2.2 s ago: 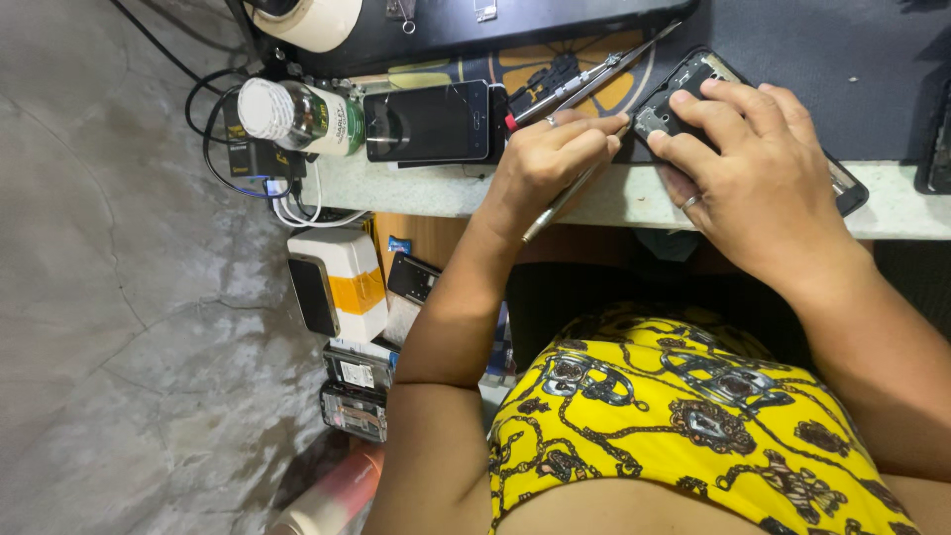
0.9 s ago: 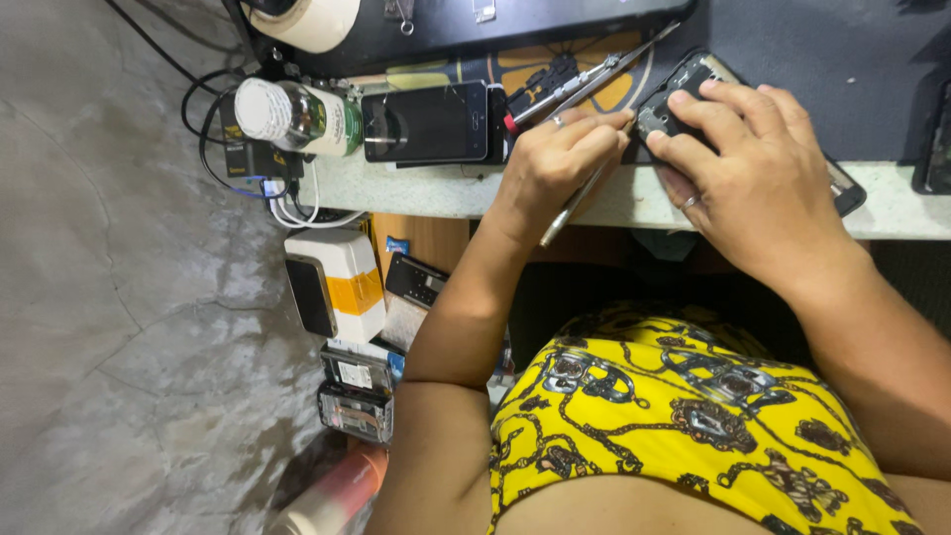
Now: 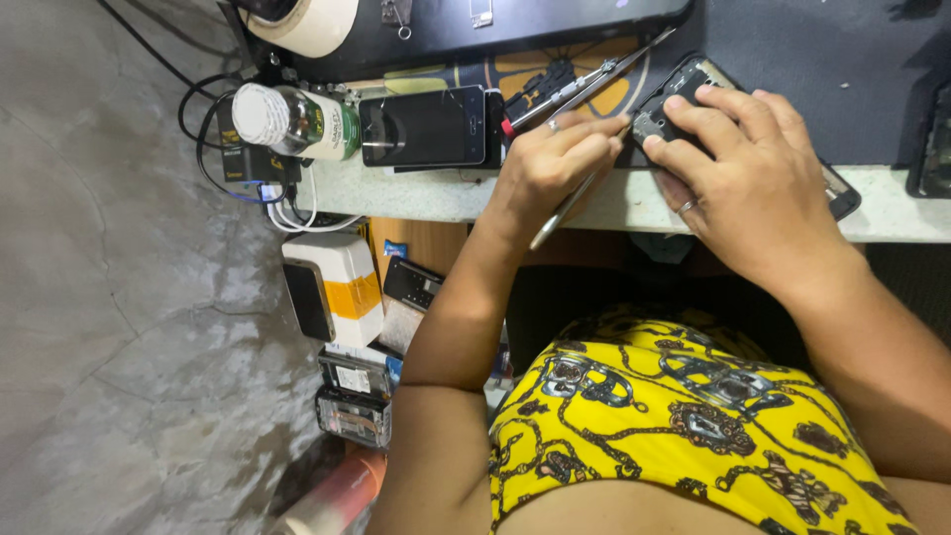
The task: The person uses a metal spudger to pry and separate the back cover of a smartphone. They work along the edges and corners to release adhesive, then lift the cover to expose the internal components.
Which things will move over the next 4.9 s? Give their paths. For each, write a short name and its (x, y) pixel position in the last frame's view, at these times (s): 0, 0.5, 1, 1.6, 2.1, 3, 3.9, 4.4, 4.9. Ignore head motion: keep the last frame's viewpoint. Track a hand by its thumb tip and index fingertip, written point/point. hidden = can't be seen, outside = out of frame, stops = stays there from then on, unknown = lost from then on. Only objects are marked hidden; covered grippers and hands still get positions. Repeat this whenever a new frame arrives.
thin metal pry tool: (578, 192) (588, 179) (560, 182) (526, 171) (534, 173) (558, 186) (567, 193) (568, 195) (558, 196)
left hand: (619, 142)/(608, 143) (624, 140)/(615, 138) (606, 150)/(608, 135) (579, 146)/(564, 138) (586, 147)/(568, 140) (608, 156)/(584, 156) (614, 164)/(595, 161) stops
right hand: (662, 180)/(655, 144) (662, 179)/(655, 144) (666, 186)/(664, 149) (631, 136)/(637, 126) (657, 119)/(654, 119) (653, 107)/(648, 110) (654, 99)/(651, 115) (668, 199)/(658, 206) (668, 208)/(652, 151)

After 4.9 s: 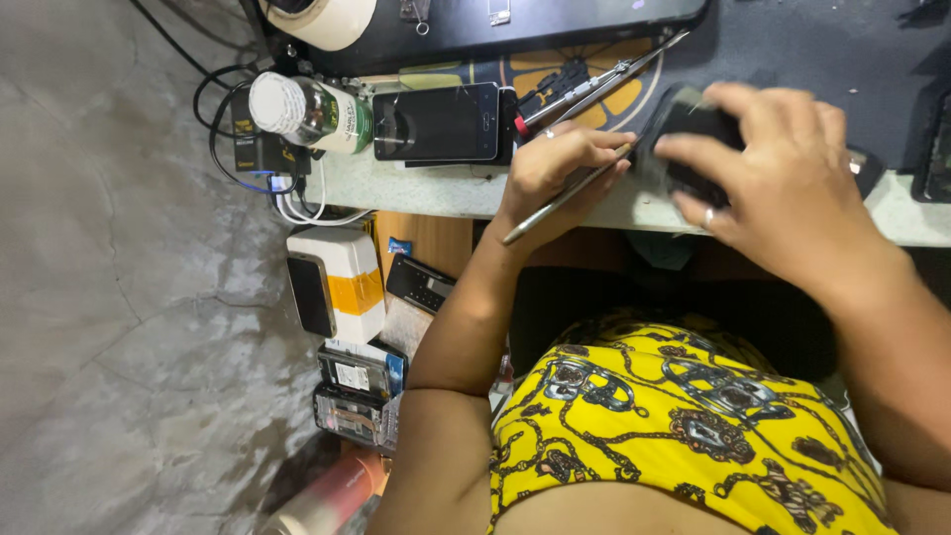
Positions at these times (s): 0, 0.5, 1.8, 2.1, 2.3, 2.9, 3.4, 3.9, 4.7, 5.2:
thin metal pry tool: (571, 190) (611, 204) (610, 214) (612, 212) (614, 210) (617, 211) (614, 216) (621, 207) (624, 193) (615, 190)
left hand: (626, 164)/(608, 161) (639, 163)/(638, 153) (638, 166)/(635, 160) (641, 159)/(631, 162) (641, 158)/(631, 161) (635, 165)/(632, 159) (636, 170)/(635, 161) (639, 170)/(639, 153) (644, 157)/(647, 137) (643, 147)/(637, 144)

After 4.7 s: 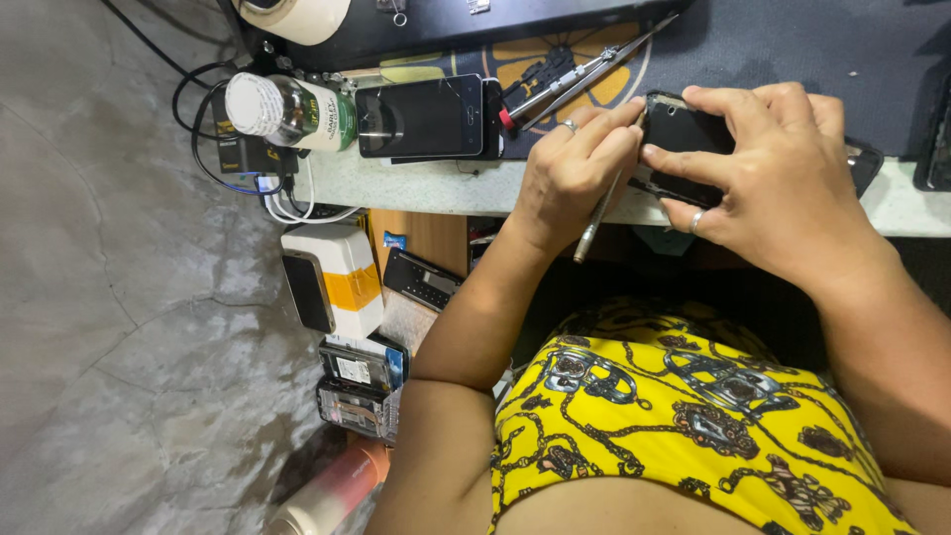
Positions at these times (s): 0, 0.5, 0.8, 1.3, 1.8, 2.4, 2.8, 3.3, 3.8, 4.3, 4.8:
thin metal pry tool: (611, 189) (601, 186) (600, 178) (576, 216) (582, 216) (581, 216) (561, 232) (569, 235) (569, 241) (568, 241) (570, 233)
opened black smartphone frame: (758, 163) (756, 164) (755, 164) (724, 143) (728, 143) (727, 146) (731, 142) (734, 144) (735, 142) (737, 130) (738, 131)
left hand: (631, 150)/(633, 131) (629, 141)/(622, 138) (635, 126)/(624, 130) (593, 166)/(594, 160) (591, 172)/(591, 163) (593, 168)/(593, 164) (586, 191)/(582, 184) (590, 197)/(588, 185) (590, 202)/(589, 190) (590, 206)/(589, 191) (596, 202)/(597, 182)
right hand: (670, 211)/(655, 159) (670, 209)/(655, 158) (675, 211)/(655, 158) (678, 222)/(628, 177) (668, 220)/(634, 180) (667, 222)/(632, 180) (688, 225)/(646, 196) (689, 229)/(647, 200) (691, 233)/(649, 197) (693, 224)/(653, 198) (695, 224)/(656, 199)

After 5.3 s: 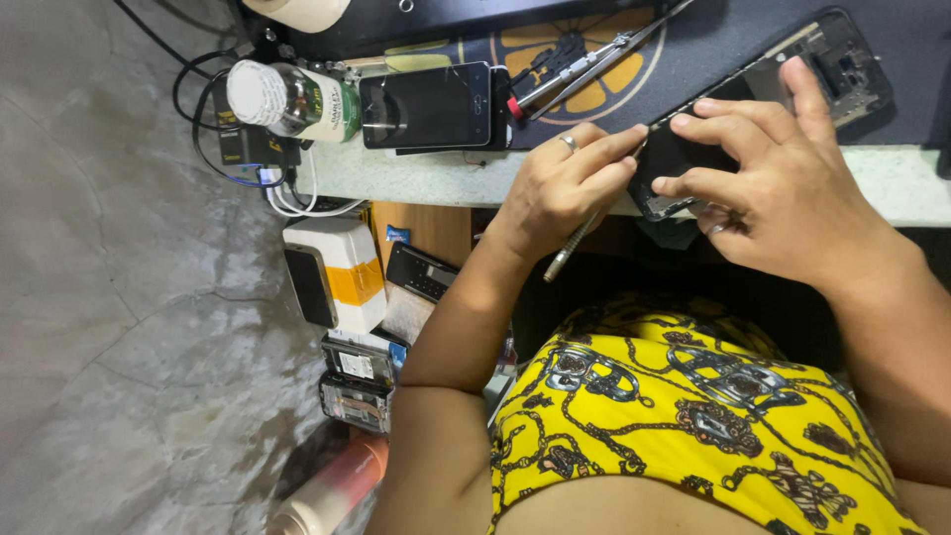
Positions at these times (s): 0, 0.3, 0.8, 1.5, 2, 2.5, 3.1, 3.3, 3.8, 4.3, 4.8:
thin metal pry tool: (594, 215) (576, 227) (581, 224) (634, 195) (649, 187) (650, 179) (664, 170) (680, 158) (609, 219) (623, 210) (625, 211)
opened black smartphone frame: (761, 119) (754, 119) (757, 117) (760, 121) (759, 123) (765, 120) (764, 121) (768, 121) (728, 144) stops
left hand: (619, 182)/(624, 160) (604, 191)/(603, 176) (606, 192)/(603, 177) (669, 158)/(670, 138) (690, 147)/(686, 130) (687, 148)/(689, 126) (693, 147)/(704, 123) (712, 143)/(721, 114) (637, 186)/(638, 175) (650, 178)/(651, 162) (656, 178)/(654, 159)
right hand: (709, 214)/(669, 191) (709, 215)/(667, 191) (708, 215)/(670, 194) (707, 220)/(690, 195) (710, 220)/(695, 198) (705, 215)/(688, 197) (712, 219)/(688, 201) (714, 217)/(689, 199) (713, 242)/(673, 221) stops

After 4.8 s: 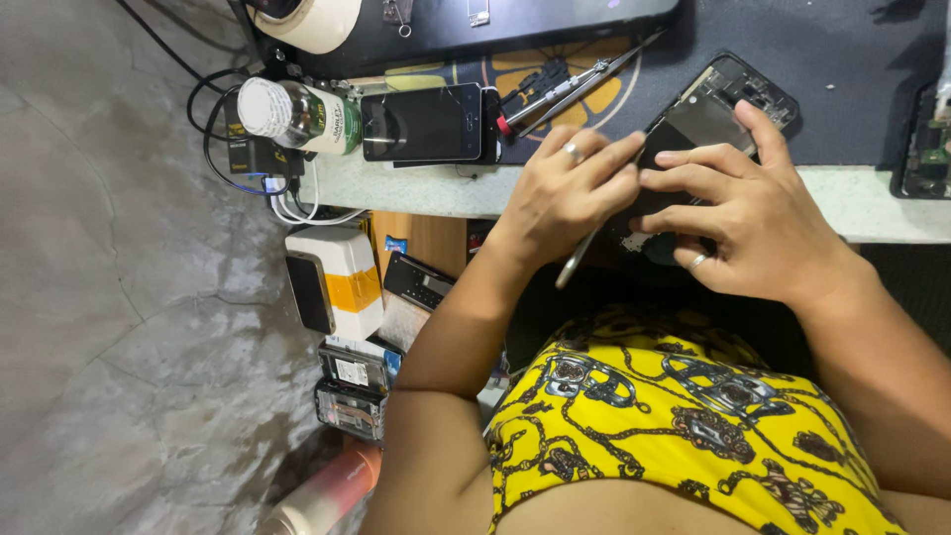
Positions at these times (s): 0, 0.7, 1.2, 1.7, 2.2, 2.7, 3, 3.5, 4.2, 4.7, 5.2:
thin metal pry tool: (600, 221) (624, 189) (629, 190) (631, 185) (648, 166) (644, 173) (660, 150) (650, 163) (656, 153) (626, 185) (655, 161)
left hand: (629, 191)/(626, 174) (653, 165)/(650, 144) (660, 164)/(658, 144) (661, 163)/(659, 138) (679, 139)/(677, 115) (677, 138)/(678, 116) (687, 121)/(692, 99) (679, 132)/(680, 111) (688, 117)/(693, 94) (655, 158)/(648, 143) (685, 131)/(678, 112)

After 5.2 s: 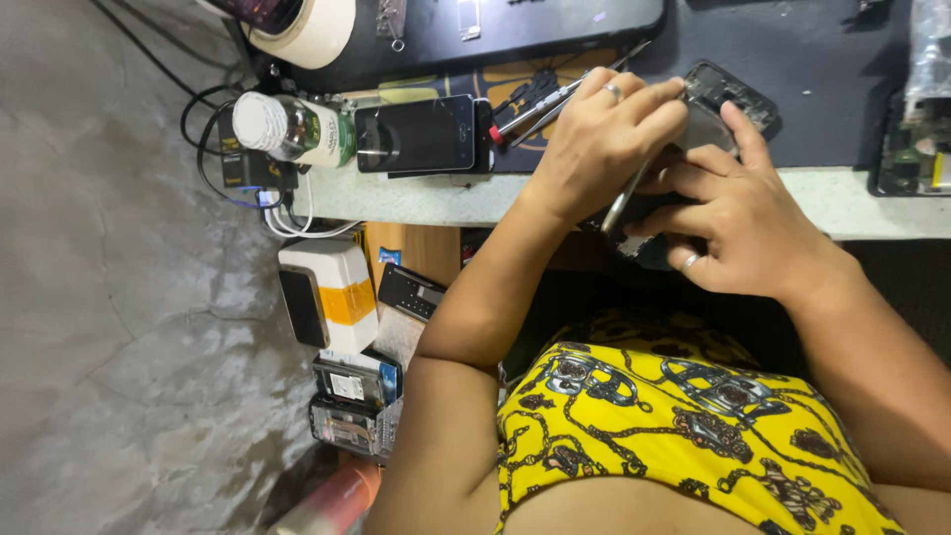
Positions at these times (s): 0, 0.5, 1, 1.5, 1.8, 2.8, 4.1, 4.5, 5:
thin metal pry tool: (643, 166) (624, 182) (632, 178) (560, 191) (608, 226) (606, 225) (583, 225) (577, 189) (592, 198)
opened black smartphone frame: (687, 162) (682, 163) (686, 167) (687, 194) (679, 194) (673, 194) (689, 193) stops
left hand: (671, 137)/(663, 119) (638, 144)/(637, 125) (642, 141)/(645, 120) (600, 155)/(590, 145) (650, 205)/(628, 185) (639, 196)/(626, 183) (616, 183)/(617, 149) (593, 163)/(602, 127) (632, 164)/(625, 143)
right hand: (679, 258)/(647, 241) (630, 223)/(652, 165) (631, 227)/(653, 169) (649, 192)/(666, 159) (645, 142)/(654, 104) (640, 143)/(639, 138) (637, 223)/(658, 153) (621, 208)/(636, 156) (628, 207)/(645, 170)

